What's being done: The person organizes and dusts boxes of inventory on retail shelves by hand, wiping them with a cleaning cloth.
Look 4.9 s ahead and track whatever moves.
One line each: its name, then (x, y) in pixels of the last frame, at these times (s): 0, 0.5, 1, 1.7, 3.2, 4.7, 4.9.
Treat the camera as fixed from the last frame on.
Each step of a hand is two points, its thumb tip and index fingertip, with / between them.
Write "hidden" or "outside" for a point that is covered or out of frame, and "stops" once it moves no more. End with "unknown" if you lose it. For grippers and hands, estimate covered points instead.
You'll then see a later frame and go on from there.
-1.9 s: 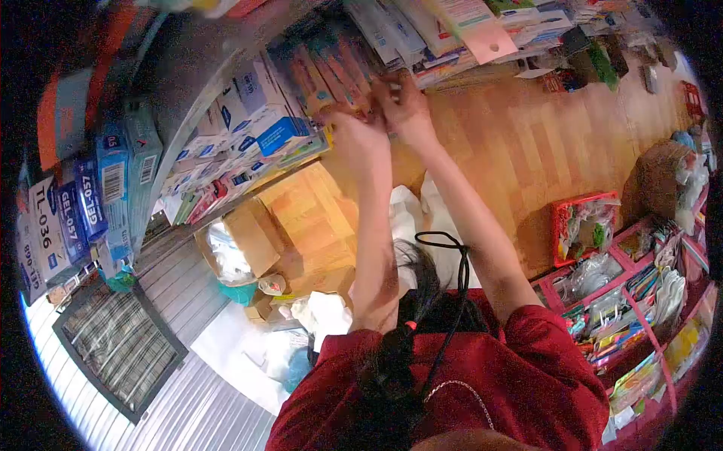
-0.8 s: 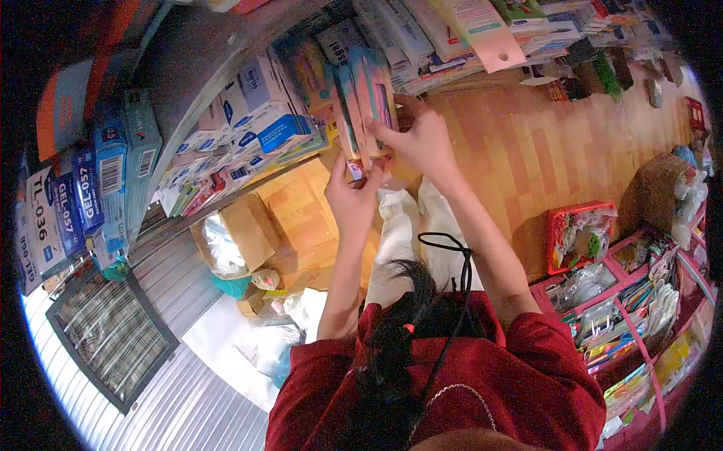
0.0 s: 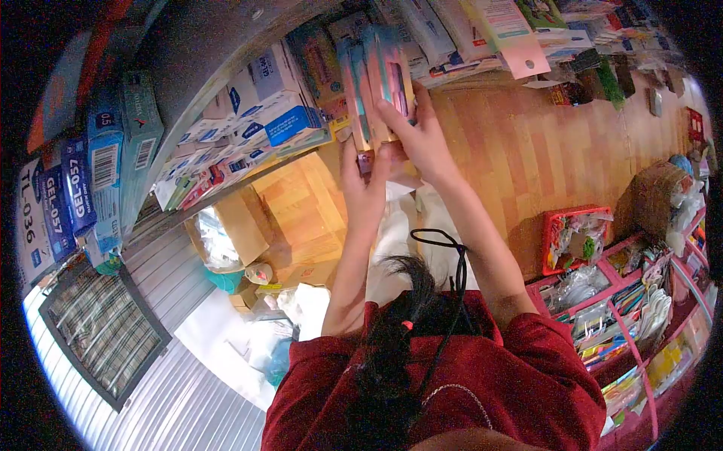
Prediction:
bunch of pastel pen packs: (380, 90) (404, 96) (401, 100) (370, 78) (398, 84) (377, 53) (373, 55)
pastel pen pack: (355, 101) (349, 104) (352, 82) (319, 62) (330, 57) stops
left hand: (385, 149)/(371, 131) (350, 146)/(359, 148) (358, 137)/(344, 111) (342, 132)/(335, 114) (381, 139)/(368, 118) (358, 132)/(349, 106) (362, 132)/(350, 107)
right hand: (377, 104)/(403, 76) (392, 112)/(409, 90) (402, 119)/(407, 88) (374, 91)/(379, 71) (391, 103)/(398, 80) (376, 52)/(382, 36) (376, 54)/(377, 38)

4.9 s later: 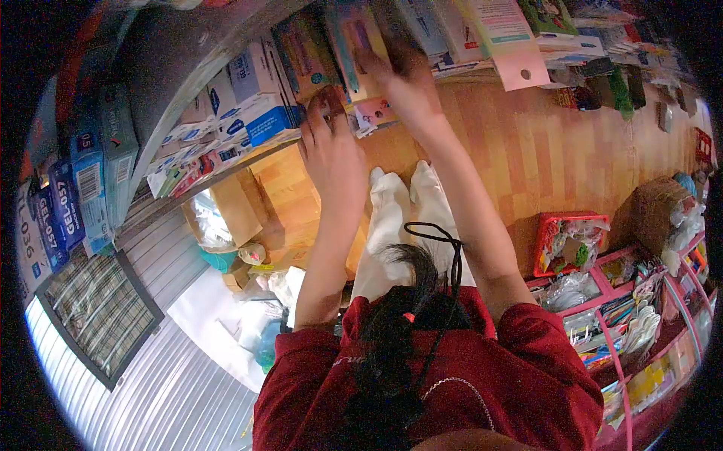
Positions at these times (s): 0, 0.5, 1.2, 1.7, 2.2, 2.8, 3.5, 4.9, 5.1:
bunch of pastel pen packs: (357, 54) (301, 62) (309, 71) (309, 71) hidden hidden hidden hidden hidden
pastel pen pack: (508, 36) (508, 36) (508, 15) (439, 116) (305, 64) (278, 120) (278, 120) hidden hidden
pastel pen pack: hidden hidden hidden (503, 25) (503, 25) (503, 25) (318, 50) (297, 71) (297, 71)
left hand: (346, 132)/(334, 105) (341, 151)/(338, 128) (349, 173)/(322, 140) (347, 180)/(338, 151) unknown
right hand: (360, 53)/(365, 34) (303, 70)/(316, 65) (501, 44)/(526, 1) (486, 164)/(469, 143) (322, 79)/(327, 67) (490, 31)/(523, 1) (328, 100)/(353, 46) outside outside

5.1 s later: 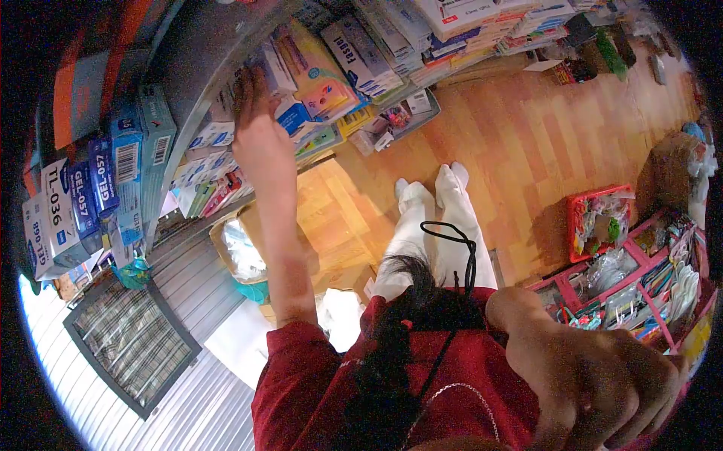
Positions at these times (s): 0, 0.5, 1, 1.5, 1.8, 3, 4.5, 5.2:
white Fasgel pen box: (271, 72) (338, 73) (370, 73) (361, 59) (344, 45) (257, 99) hidden hidden
white Fasgel pen box: (36, 235) (36, 235) (36, 235) (36, 235) (36, 235) hidden (340, 51) (218, 129)
light blue TL-036 pen box: (59, 205) (59, 205) (59, 205) (59, 205) (59, 205) (59, 205) (59, 205) (59, 244)
left hand: (270, 118)/(260, 87) (335, 147)/(336, 102) (385, 137)/(393, 106) (389, 107)/(382, 80) (389, 91)/(373, 60) unknown
right hand: (638, 429)/(640, 431) (410, 128)/(417, 75) (402, 110)/(406, 81) (398, 91)/(398, 73) (421, 121)/(417, 107) (381, 170)/(357, 156) (398, 81)/(391, 50) (393, 91)/(392, 65)

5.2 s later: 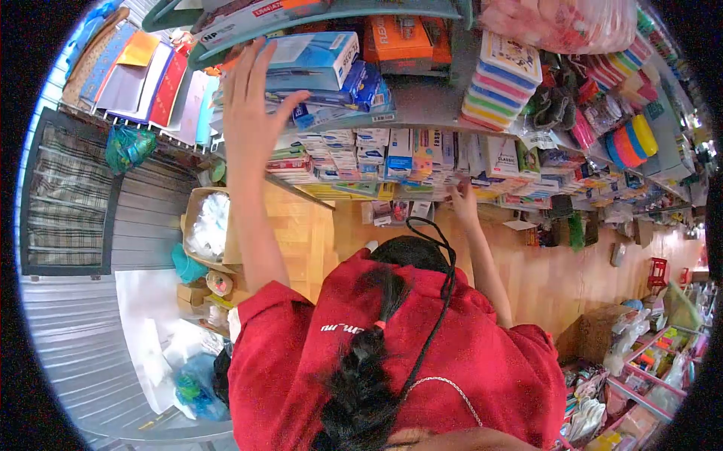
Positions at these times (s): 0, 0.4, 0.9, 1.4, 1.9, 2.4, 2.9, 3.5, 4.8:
light blue TL-036 pen box: (307, 61) (303, 66) (377, 189) (458, 220) (462, 157) (452, 150) (442, 151) stops
dark blue GEL-057 pen box: (352, 83) (352, 83) (352, 83) (352, 83) (352, 83) (352, 83) (315, 81) (326, 98) (449, 144)
left hand: (302, 86)/(283, 47) (287, 94)/(281, 57) (332, 200)/(369, 140) (428, 200)/(440, 167) (422, 190)/(424, 168) (422, 198)/(429, 180) (319, 115)/(317, 95) (322, 128)/(342, 108) (423, 218)/(433, 212)
right hand: (449, 186)/(455, 174) (459, 198)/(458, 188) (458, 231)/(481, 183) (474, 243)/(491, 220) (459, 172)/(467, 175) (449, 165)/(463, 165) (453, 193)/(453, 191) (454, 193)/(449, 186) (454, 157)/(461, 155)

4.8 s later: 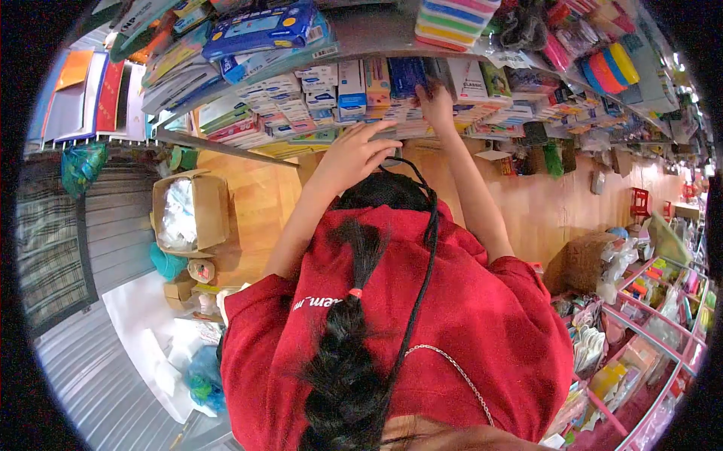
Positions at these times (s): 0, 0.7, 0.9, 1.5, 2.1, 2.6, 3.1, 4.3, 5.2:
dark blue GEL-057 pen box: (407, 76) (410, 73) (420, 74) (416, 88) (415, 84) (457, 76) (465, 76) (472, 78) (472, 78)
dark blue GEL-057 pen box: (260, 32) (260, 32) (260, 32) (260, 32) (260, 32) (260, 32) (260, 32) (260, 30) (462, 118)
left hand: (387, 154)/(398, 146) (359, 150)/(369, 141) (353, 152)/(360, 144) (362, 164)/(370, 155) (360, 158)/(368, 151) (367, 148)/(375, 143) (363, 149)/(370, 140) (262, 50)/(268, 27) (437, 137)/(466, 132)
right hand: (414, 87)/(422, 84) (411, 89)/(410, 69) (429, 88)/(430, 83) (427, 115)/(436, 108) (420, 114)/(426, 91) (470, 97)/(469, 75) (481, 91)/(478, 70) (457, 119)/(453, 103) (481, 164)/(479, 140)

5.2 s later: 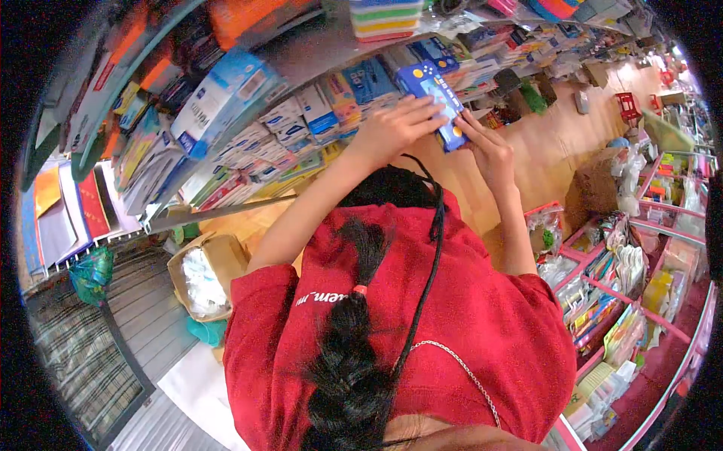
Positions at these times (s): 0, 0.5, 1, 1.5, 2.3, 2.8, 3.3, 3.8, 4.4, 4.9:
dark blue GEL-057 pen box: (435, 104) (441, 54) stops
blue and white PEN E173 box: (221, 101) (221, 101) (221, 101) (218, 97) (171, 125) (207, 146) (372, 135) (387, 154) (383, 84) (366, 79)
left hand: (418, 132)/(444, 116) (451, 122)/(457, 110) (354, 88)/(352, 70) (217, 143)/(198, 126) (174, 166)/(153, 169) (199, 202)/(211, 192) (319, 167)/(333, 169) (354, 114)/(360, 126) (342, 106)/(341, 98) (361, 117)/(367, 110)
right hand: (470, 141)/(459, 118) (459, 73)/(450, 51) (458, 69)/(451, 49) (474, 83)/(464, 74) (412, 89)/(400, 83) (388, 99)/(370, 79) (422, 107)/(393, 68) (445, 154)/(405, 122) (408, 103)/(406, 81) (382, 90)/(381, 65)

